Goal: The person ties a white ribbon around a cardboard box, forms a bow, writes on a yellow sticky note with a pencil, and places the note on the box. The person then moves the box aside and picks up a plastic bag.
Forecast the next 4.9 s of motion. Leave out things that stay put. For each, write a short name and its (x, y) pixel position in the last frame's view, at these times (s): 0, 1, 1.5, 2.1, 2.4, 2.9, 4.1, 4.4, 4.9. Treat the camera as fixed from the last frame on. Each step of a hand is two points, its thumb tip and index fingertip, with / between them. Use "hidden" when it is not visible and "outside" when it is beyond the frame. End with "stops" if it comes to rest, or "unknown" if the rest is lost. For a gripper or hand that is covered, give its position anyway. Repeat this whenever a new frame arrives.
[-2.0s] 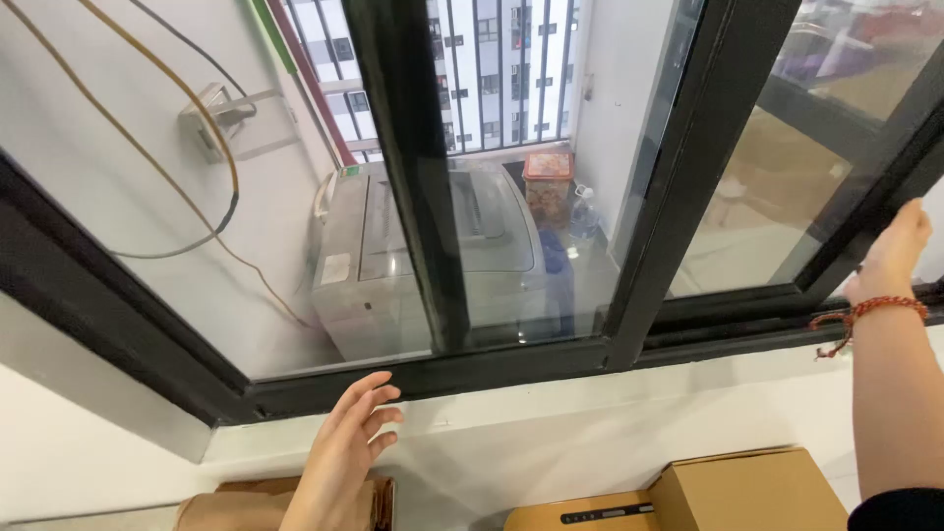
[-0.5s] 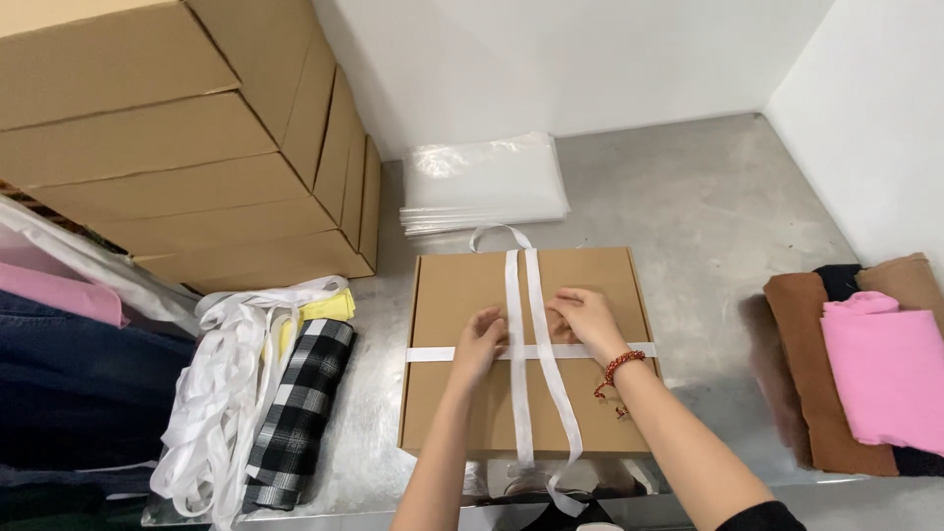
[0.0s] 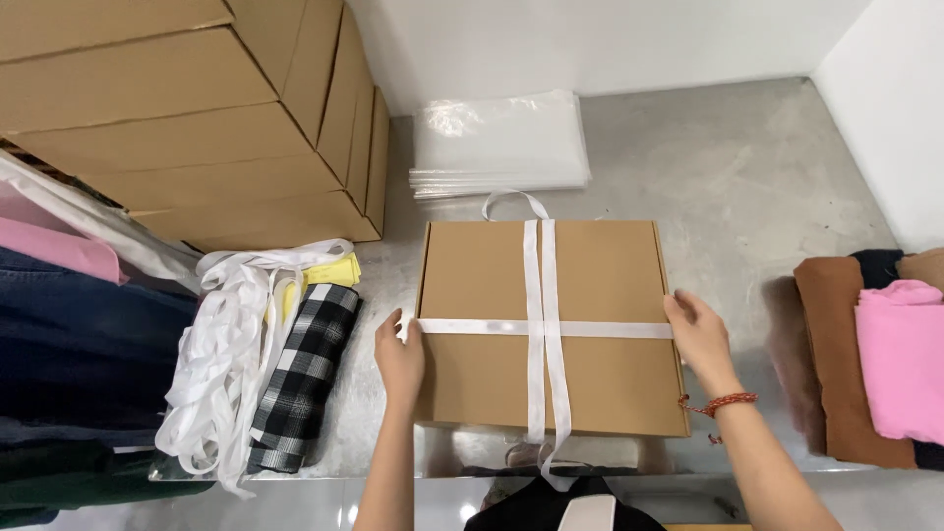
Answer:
left hand: (413, 324)/(399, 313) (425, 308)/(421, 312) (426, 321)/(410, 303) (523, 359)/(498, 341) (533, 383)/(523, 387) (526, 377)/(517, 382) (512, 446)/(506, 440) (524, 371)/(511, 360) (527, 319)/(522, 305)
right hand: (659, 299)/(671, 294) (668, 312)/(662, 322) (671, 321)/(670, 296) (613, 297)/(616, 268) (551, 263)/(556, 224) (544, 243)/(535, 213) (532, 224)/(525, 220) (536, 288)/(520, 281) (546, 458)/(525, 440)

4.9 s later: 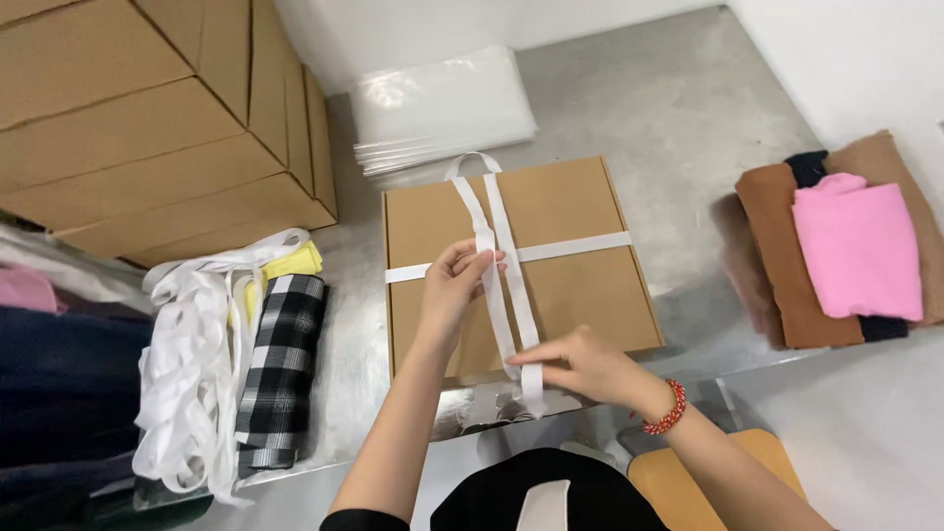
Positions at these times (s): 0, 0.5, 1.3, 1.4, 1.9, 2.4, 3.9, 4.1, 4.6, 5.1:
white ribbon: (499, 260) (469, 257) (475, 247) (479, 248) (482, 236) (488, 239) (497, 276) (503, 259) (493, 244) (493, 240)
left hand: (494, 252)/(488, 242) (440, 276)/(439, 253) (443, 220)/(439, 202) (448, 212)/(444, 196) (469, 224)/(469, 199) (488, 240)/(482, 204) (525, 276)/(529, 324) (553, 324)/(548, 328) (523, 193)/(519, 194) (524, 164)/(518, 171)
right hand: (535, 377)/(512, 366) (533, 253)/(515, 229) (479, 167)/(472, 166) (486, 163)/(477, 161) (489, 146)/(477, 144) (495, 138)/(488, 143) (541, 312)/(542, 289) (551, 241)/(550, 220) (513, 238)/(516, 235) (512, 196)/(513, 196)

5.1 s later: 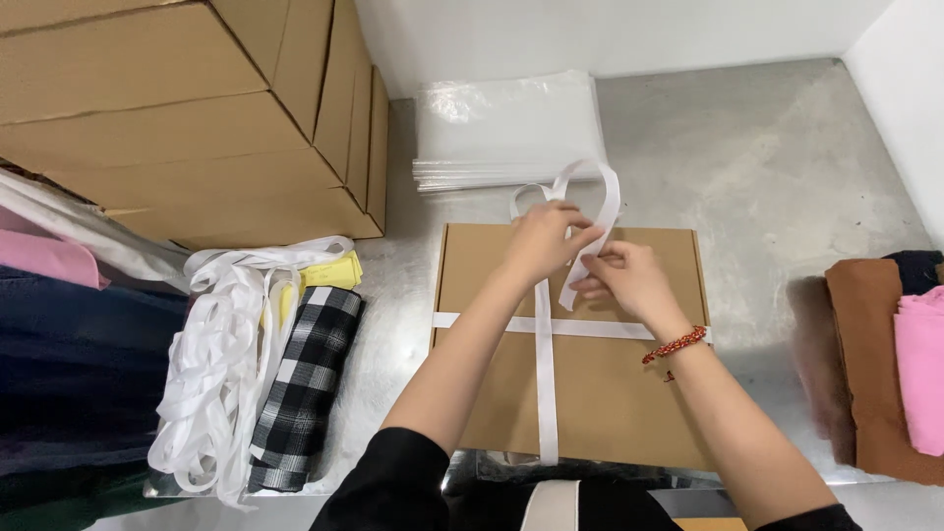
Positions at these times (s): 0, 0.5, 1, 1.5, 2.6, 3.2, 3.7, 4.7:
white ribbon: (553, 307) (553, 319) (556, 323) (555, 336) (549, 359) (555, 361) (561, 366) (568, 372)
left hand: (602, 230)/(591, 231) (542, 328)/(538, 325) (563, 348)/(562, 344) (538, 361)/(559, 348) outside (522, 486)/(546, 401) (531, 477)/(551, 397) (529, 473)/(547, 380)
right hand: (581, 259)/(581, 256) (579, 279)/(579, 279) (576, 306)/(580, 302) (578, 382)/(569, 371) (587, 384)/(561, 375) (591, 399)/(577, 393) (575, 424)/(561, 418) (602, 475)/(578, 466)

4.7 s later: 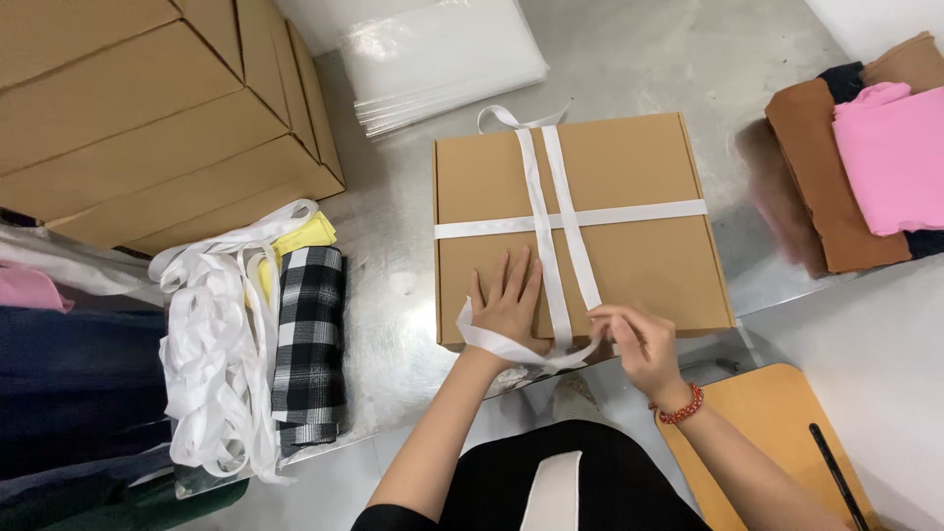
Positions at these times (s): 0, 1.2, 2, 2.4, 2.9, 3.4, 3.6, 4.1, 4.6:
white ribbon: (558, 236) (530, 241) (564, 231) (543, 228) (546, 228) (553, 235) (560, 235) (584, 233) (577, 225)
left hand: (546, 349)/(540, 262) (441, 408)/(477, 386) (545, 258)/(540, 238) (532, 265)/(528, 254) (526, 205)/(531, 211) (571, 331)/(567, 333) (581, 397)/(583, 391) (528, 289)/(528, 282) (528, 198)/(536, 190)
right hand: (611, 313)/(588, 318) (506, 193)/(509, 181) (609, 298)/(620, 329) (535, 208)/(537, 208) (548, 311)/(553, 311) (535, 202)/(528, 208) (544, 166)/(538, 173) (573, 263)/(564, 281) (558, 250)/(549, 266)

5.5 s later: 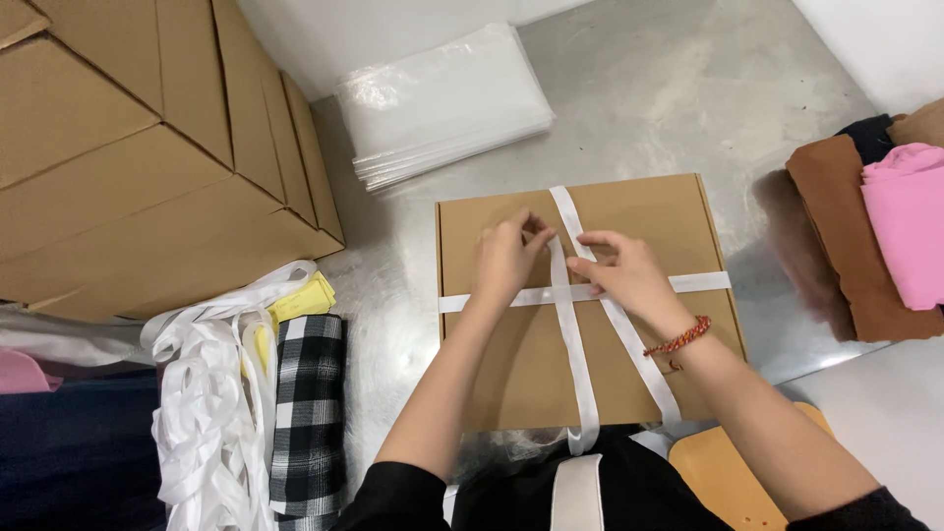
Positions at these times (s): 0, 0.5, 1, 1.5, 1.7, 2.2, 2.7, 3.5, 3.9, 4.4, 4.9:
white ribbon: (575, 292) (572, 279) (567, 282) (573, 292) (576, 293) (572, 301) (556, 311) (554, 302) (570, 306) (571, 301) (573, 317)
left hand: (552, 235)/(543, 234) (554, 212)/(548, 218) (576, 219)/(548, 197) (562, 228)/(549, 228) (562, 231)/(548, 229) (551, 267)/(551, 292) (565, 318)/(564, 321) (568, 337)/(562, 343) (571, 403)/(571, 378) (546, 438)/(561, 383) (546, 440)/(555, 381)
right hand: (572, 266)/(577, 243) (561, 178)/(563, 162) (542, 135)/(543, 141) (604, 254)/(613, 254) (614, 334)/(635, 319) (609, 353)/(618, 331) (571, 422)/(576, 395) (584, 277)/(590, 299) (579, 320)/(575, 326) (585, 332)/(577, 342) (583, 376)/(573, 386)

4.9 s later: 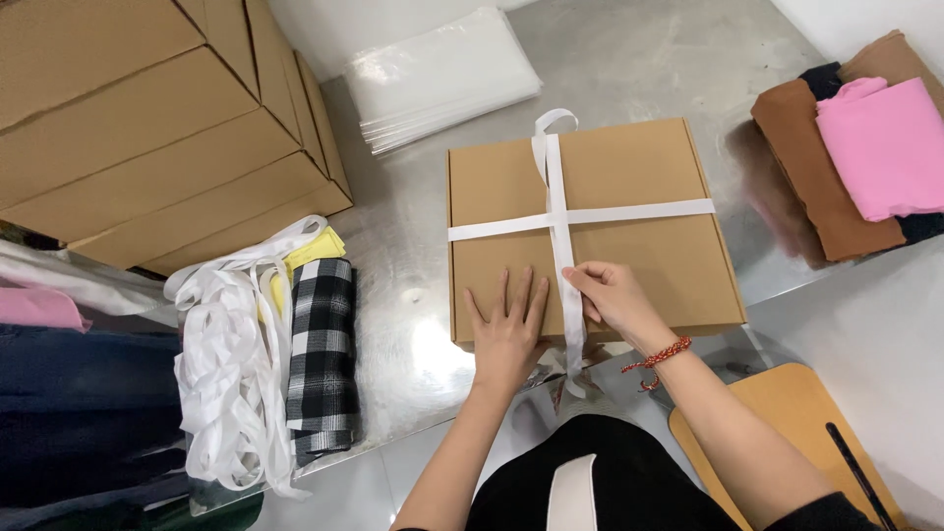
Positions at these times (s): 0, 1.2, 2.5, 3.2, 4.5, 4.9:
left hand: (541, 346)/(545, 281) (581, 256)/(575, 259) (568, 251)/(569, 259) (569, 262)/(569, 263) (544, 217)/(532, 232) (529, 166)/(535, 184)
right hand: (570, 272)/(562, 284) (591, 270)/(593, 287) (757, 272)/(781, 284) (619, 237)/(601, 217) (594, 211)/(575, 224) (604, 206)/(588, 220)

